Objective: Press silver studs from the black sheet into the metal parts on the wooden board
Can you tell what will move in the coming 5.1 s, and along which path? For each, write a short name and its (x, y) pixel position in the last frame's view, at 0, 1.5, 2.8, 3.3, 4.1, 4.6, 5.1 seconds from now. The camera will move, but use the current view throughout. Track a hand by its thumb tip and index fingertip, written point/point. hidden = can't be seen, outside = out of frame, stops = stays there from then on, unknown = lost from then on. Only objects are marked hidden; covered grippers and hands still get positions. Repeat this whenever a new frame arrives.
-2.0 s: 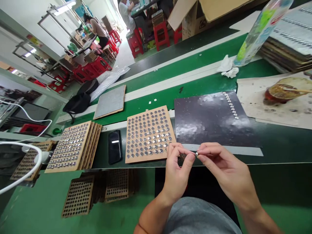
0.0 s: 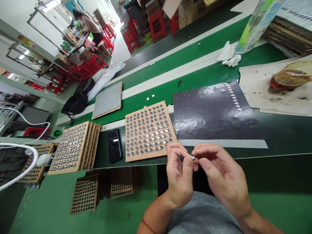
silver stud: (239, 109) (239, 109) (201, 145) (191, 149) (193, 154) (198, 159) (197, 156)
small round metal part: hidden hidden (195, 145) (192, 149) (192, 154) (197, 160) (196, 155)
left hand: (188, 154)/(192, 161) (148, 141)/(151, 146) (192, 142)/(192, 147) (186, 145)/(188, 153) (188, 151)/(190, 157) (192, 157)/(194, 159) (191, 152)/(192, 157)
right hand: (200, 155)/(196, 154) (208, 139)/(211, 131) (204, 143)/(203, 143) (196, 156)/(195, 148) (206, 153)/(204, 156) (204, 157)/(202, 158) (204, 159)/(202, 158)

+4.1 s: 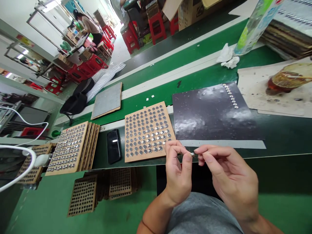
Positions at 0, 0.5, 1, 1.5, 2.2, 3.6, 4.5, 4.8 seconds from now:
silver stud: (192, 154) (198, 159) (197, 156) (195, 154) hidden hidden hidden hidden
silver stud: (236, 107) (236, 107) (236, 107) (236, 107) (236, 107) (189, 149) (188, 152) (187, 152)
small round metal part: (192, 154) (196, 160) (195, 156) (194, 154) hidden hidden hidden hidden
left hand: (187, 151)/(190, 158) (191, 157)/(193, 160) (190, 153)/(192, 158) (188, 151)/(190, 158) (159, 138)/(161, 142) (187, 146)/(187, 153) (183, 150)/(186, 156) (182, 148)/(185, 156)
right hand: (206, 153)/(203, 156) (203, 158)/(201, 158) (203, 159)/(201, 158) (198, 157)/(198, 162) (215, 134)/(215, 130) (193, 149)/(194, 152) (192, 155)/(191, 157) (193, 155)/(193, 159)

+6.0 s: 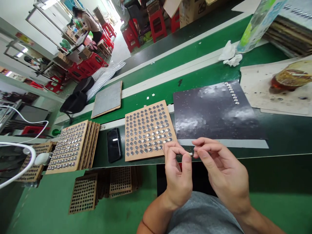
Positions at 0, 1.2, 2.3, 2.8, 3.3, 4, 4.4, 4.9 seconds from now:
silver stud: (237, 103) (237, 103) (221, 118) (195, 151) (195, 153) (190, 152) (194, 156) (195, 156)
small round metal part: hidden hidden hidden (192, 150) (194, 152) (189, 152) (192, 155) (192, 157)
left hand: (185, 151)/(187, 157) (164, 135)/(166, 138) (165, 135)/(166, 134) (189, 148)/(191, 153) (188, 150)/(190, 155) (184, 149)/(187, 157) (186, 152)/(189, 158) (187, 153)/(189, 158)
right hand: (199, 149)/(197, 152) (215, 133)/(214, 129) (222, 116)/(225, 119) (196, 150)/(196, 151) (195, 155)/(195, 146) (202, 151)/(201, 155) (206, 150)/(203, 154) (195, 152)/(194, 158)

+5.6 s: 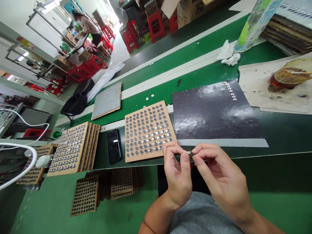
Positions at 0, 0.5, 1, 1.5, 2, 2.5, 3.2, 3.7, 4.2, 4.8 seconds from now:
silver stud: (234, 99) (234, 99) (234, 99) (234, 99) (234, 99) (222, 112) (183, 152) (185, 154) (188, 156) (192, 158)
small round metal part: hidden hidden hidden hidden hidden hidden (187, 151) (187, 153) (189, 155) (191, 157)
left hand: (184, 151)/(187, 157) (183, 151)/(186, 156) (182, 149)/(186, 157) (138, 139)/(141, 142) (137, 139)/(138, 141) (157, 140)/(159, 145) (183, 147)/(185, 155) (182, 151)/(185, 157) (184, 152)/(187, 158) (187, 154)/(189, 159)
right hand: (196, 155)/(196, 160) (194, 155)/(193, 159) (192, 152)/(192, 157) (203, 137)/(205, 129) (230, 109)/(236, 110) unknown

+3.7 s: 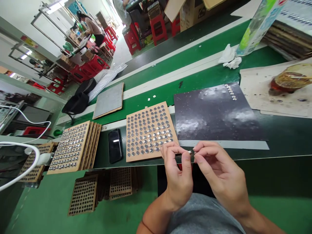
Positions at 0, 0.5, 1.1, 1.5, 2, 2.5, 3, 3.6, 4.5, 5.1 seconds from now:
silver stud: (190, 152) (193, 154) (198, 156) (198, 154) (196, 152) hidden hidden hidden hidden hidden
silver stud: (234, 99) (234, 99) (234, 99) (234, 99) (234, 99) (234, 99) (234, 99) (234, 99) (192, 151) (192, 152)
left hand: (184, 151)/(187, 157) (186, 151)/(189, 158) (189, 154)/(191, 159) (188, 151)/(191, 159) (188, 151)/(191, 158) (167, 140)/(171, 147) (166, 144)/(169, 147) (159, 145)/(160, 148) (188, 147)/(189, 154) (185, 150)/(188, 157)
right hand: (197, 153)/(196, 158) (204, 150)/(204, 157) (197, 154)/(197, 162) (200, 157)/(198, 161) (196, 154)/(196, 160) (207, 145)/(208, 135) (214, 137)/(213, 132) (236, 102)/(240, 102) (198, 151)/(193, 153) (197, 156)/(196, 158)

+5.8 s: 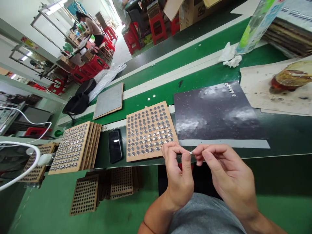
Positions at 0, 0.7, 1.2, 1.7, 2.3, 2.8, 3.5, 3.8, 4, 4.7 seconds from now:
silver stud: (234, 95) (234, 95) (234, 95) (234, 95) (234, 95) (234, 95) (220, 105) (187, 146) (185, 149) (186, 151)
left hand: (183, 151)/(187, 157) (186, 153)/(190, 160) (186, 151)/(189, 159) (184, 150)/(188, 157) (168, 144)/(173, 151) (160, 147)/(162, 150) (168, 144)/(170, 148) (184, 144)/(186, 150) (185, 147)/(187, 153) (182, 150)/(185, 156)
right hand: (204, 150)/(202, 154) (198, 153)/(196, 155) (200, 158)/(198, 153) (196, 155)/(196, 159) (205, 148)/(202, 145) (213, 134)/(212, 132) (219, 104)/(223, 107) (192, 146)/(192, 147) (192, 150)/(190, 151) (193, 153)/(193, 158)

